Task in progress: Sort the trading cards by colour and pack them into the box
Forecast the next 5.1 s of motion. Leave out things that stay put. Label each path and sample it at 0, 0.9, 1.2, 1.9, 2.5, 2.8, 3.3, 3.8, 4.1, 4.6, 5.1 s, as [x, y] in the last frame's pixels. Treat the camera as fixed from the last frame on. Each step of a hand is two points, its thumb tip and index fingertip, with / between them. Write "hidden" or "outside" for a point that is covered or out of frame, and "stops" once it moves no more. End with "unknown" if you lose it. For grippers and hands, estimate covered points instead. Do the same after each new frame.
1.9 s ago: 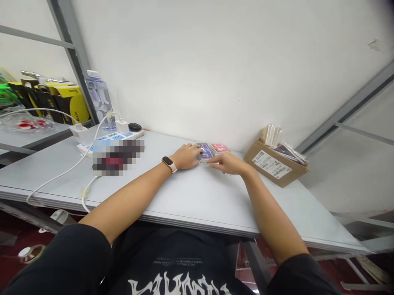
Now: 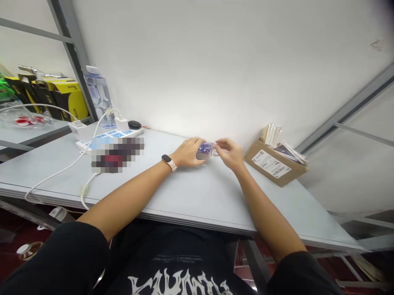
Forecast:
stack of purple trading cards: [204, 151] [200, 148] [200, 147] [202, 150] [207, 147] [207, 148] [213, 145] [229, 140] [219, 149] [209, 155] [209, 153]
clear plastic card sleeve: [206, 151] [203, 148] [204, 147] [203, 150] [204, 147] [203, 148] [201, 146] [197, 140] [187, 134] [184, 138] [180, 143]
left hand: [204, 161]/[207, 145] [202, 153]/[203, 142] [203, 153]/[203, 142] [203, 155]/[204, 145] [198, 153]/[200, 141] [199, 154]/[200, 142] [198, 153]/[199, 140] [194, 149]/[192, 135] [184, 146]/[180, 134] [186, 146]/[180, 134] [208, 165]/[214, 147]
right hand: [214, 146]/[215, 144] [208, 148]/[212, 148] [209, 146]/[211, 151] [204, 150]/[216, 150] [216, 146]/[224, 146] [213, 148]/[220, 146] [220, 143]/[224, 142] [238, 136]/[241, 139] [223, 141]/[227, 139] [205, 157]/[208, 147] [206, 152]/[211, 148]

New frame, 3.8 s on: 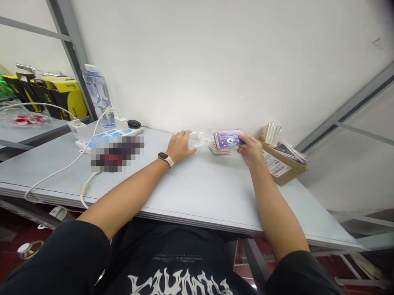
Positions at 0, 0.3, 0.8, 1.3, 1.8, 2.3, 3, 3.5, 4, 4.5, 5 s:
stack of purple trading cards: [229, 139] [218, 148] [208, 154] [209, 152] [208, 150] [203, 153] [204, 157] [200, 161] stops
clear plastic card sleeve: [197, 139] [186, 133] [183, 137] [179, 142] [179, 142] [179, 142] [179, 142] [182, 142] [184, 141] [188, 144] [188, 144]
left hand: [194, 149]/[191, 134] [183, 145]/[179, 133] [185, 145]/[180, 133] [208, 164]/[213, 146] [207, 162]/[209, 146] [206, 160]/[207, 149] [210, 164]/[204, 149] [196, 146]/[195, 141] [180, 146]/[178, 136] [172, 152]/[180, 136] [177, 152]/[180, 138]
right hand: [237, 135]/[241, 138] [223, 140]/[226, 138] [205, 157]/[207, 146] [205, 151]/[211, 147] [202, 151]/[206, 147] [202, 150]/[203, 148] [203, 152]/[206, 158] [210, 151]/[213, 155] [207, 155]/[207, 155] [204, 157]/[203, 151] [201, 168]/[200, 155]

